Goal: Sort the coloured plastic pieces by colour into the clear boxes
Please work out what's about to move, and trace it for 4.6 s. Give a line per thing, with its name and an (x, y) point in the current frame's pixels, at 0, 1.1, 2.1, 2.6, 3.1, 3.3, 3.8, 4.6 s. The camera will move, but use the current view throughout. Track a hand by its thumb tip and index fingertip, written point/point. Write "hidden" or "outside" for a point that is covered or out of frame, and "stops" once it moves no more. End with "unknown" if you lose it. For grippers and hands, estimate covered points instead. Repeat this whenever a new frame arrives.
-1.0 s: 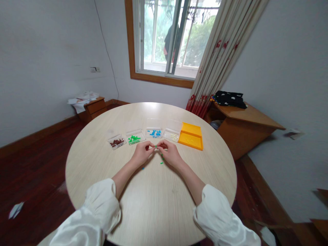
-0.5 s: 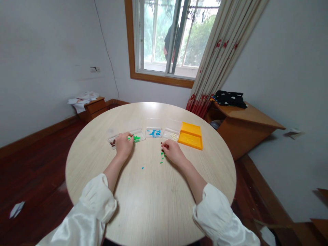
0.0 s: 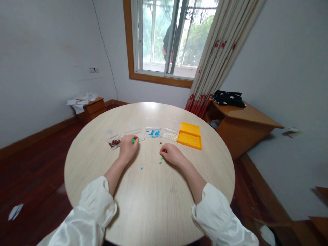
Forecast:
left hand: (138, 139)/(138, 140) (159, 154)/(162, 156) (158, 146)/(159, 147) (146, 140)/(147, 141) (132, 138)/(133, 138) (132, 138)/(133, 137) (152, 145)/(152, 147) (144, 141)/(145, 142)
right hand: (161, 153)/(160, 154) (163, 142)/(161, 145) (158, 147)/(155, 147) (159, 152)/(157, 151) (160, 164)/(160, 163) (158, 158)/(159, 159) (160, 147)/(159, 148) (161, 154)/(159, 152)

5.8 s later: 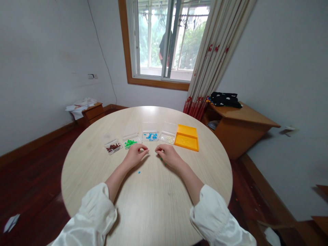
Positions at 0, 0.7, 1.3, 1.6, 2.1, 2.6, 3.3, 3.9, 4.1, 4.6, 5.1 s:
small green plastic piece: hidden hidden (161, 158) (161, 158) (158, 155) (155, 153) hidden hidden hidden hidden hidden
left hand: (148, 150)/(148, 151) (154, 154)/(153, 154) (132, 142)/(132, 143) (130, 143)/(130, 144) (132, 142)/(133, 142) (156, 154)/(156, 158) (151, 150)/(150, 153) (131, 140)/(131, 143) (128, 141)/(129, 143) (133, 142)/(133, 142) (154, 152)/(154, 154)
right hand: (157, 152)/(154, 153) (153, 153)/(152, 154) (162, 160)/(159, 158) (163, 159)/(161, 160) (161, 157)/(159, 157) (157, 152)/(154, 152) (159, 150)/(156, 149) (162, 152)/(159, 152) (162, 154)/(158, 155) (161, 150)/(159, 152) (154, 150)/(152, 151)

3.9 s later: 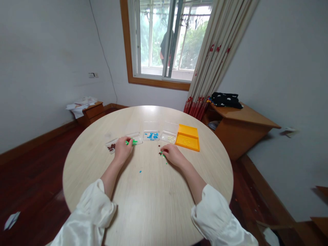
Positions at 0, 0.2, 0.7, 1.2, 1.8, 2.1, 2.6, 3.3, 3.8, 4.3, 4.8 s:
small green plastic piece: hidden hidden hidden hidden (164, 155) (164, 155) (163, 153) (155, 151) hidden hidden hidden
left hand: (132, 140)/(132, 142) (130, 140)/(130, 142) (134, 141)/(134, 141) (155, 151)/(155, 153) (135, 141)/(135, 142) (132, 142)/(132, 142) (137, 142)/(137, 141) (154, 152)/(154, 153) (132, 140)/(133, 140) (133, 141)/(134, 140) (153, 149)/(155, 151)
right hand: (163, 152)/(160, 151) (163, 153)/(159, 154) (162, 149)/(160, 151) (155, 149)/(153, 150) (168, 155)/(162, 155) (168, 156)/(164, 158) (166, 152)/(164, 154) (158, 152)/(156, 154) (160, 155)/(162, 157) (162, 151)/(161, 153) (157, 149)/(155, 151)

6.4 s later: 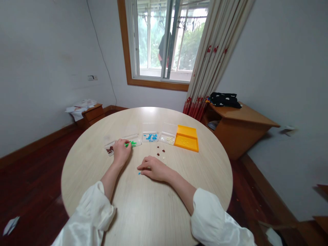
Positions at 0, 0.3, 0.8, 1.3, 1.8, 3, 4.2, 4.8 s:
left hand: (130, 143)/(130, 144) (130, 143)/(130, 145) (129, 143)/(130, 145) (130, 143)/(131, 144) (131, 143)/(132, 145) (140, 145)/(140, 147) (143, 148)/(143, 151) (146, 149)/(145, 152)
right hand: (141, 173)/(137, 171) (141, 171)/(139, 173) (139, 173)/(138, 176) (144, 161)/(142, 162) (154, 137)/(150, 136) (161, 151)/(159, 151) (158, 155)/(156, 156) (159, 154)/(155, 155)

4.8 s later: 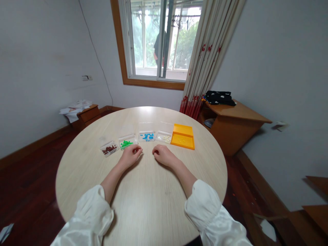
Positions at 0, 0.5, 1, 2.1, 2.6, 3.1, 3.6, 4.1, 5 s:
left hand: (142, 149)/(142, 152) (150, 153)/(152, 153) (149, 152)/(151, 154) (109, 143)/(112, 143) (108, 144)/(109, 143) (145, 148)/(146, 146) (147, 152)/(149, 152) (128, 142)/(129, 142) (110, 146)/(110, 147)
right hand: (156, 153)/(152, 155) (149, 151)/(146, 152) (148, 151)/(147, 152) (157, 152)/(155, 153) (161, 146)/(158, 147) (150, 151)/(148, 150) (149, 152)/(147, 152) (163, 147)/(159, 146) (160, 151)/(159, 154)

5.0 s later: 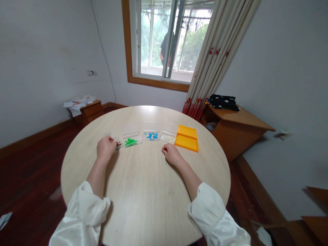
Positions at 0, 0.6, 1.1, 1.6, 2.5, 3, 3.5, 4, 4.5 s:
left hand: (115, 142)/(115, 143) (150, 145)/(150, 150) (155, 150)/(153, 153) (142, 142)/(142, 141) (125, 138)/(126, 136) (154, 154)/(155, 154) (148, 147)/(148, 150) (117, 139)/(116, 147) (116, 142)/(114, 148)
right hand: (164, 150)/(162, 153) (156, 147)/(154, 150) (153, 149)/(151, 151) (156, 148)/(151, 142) (154, 147)/(153, 146) (151, 152)/(150, 147) (155, 154)/(154, 153) (167, 165)/(166, 163) (167, 163)/(165, 164)

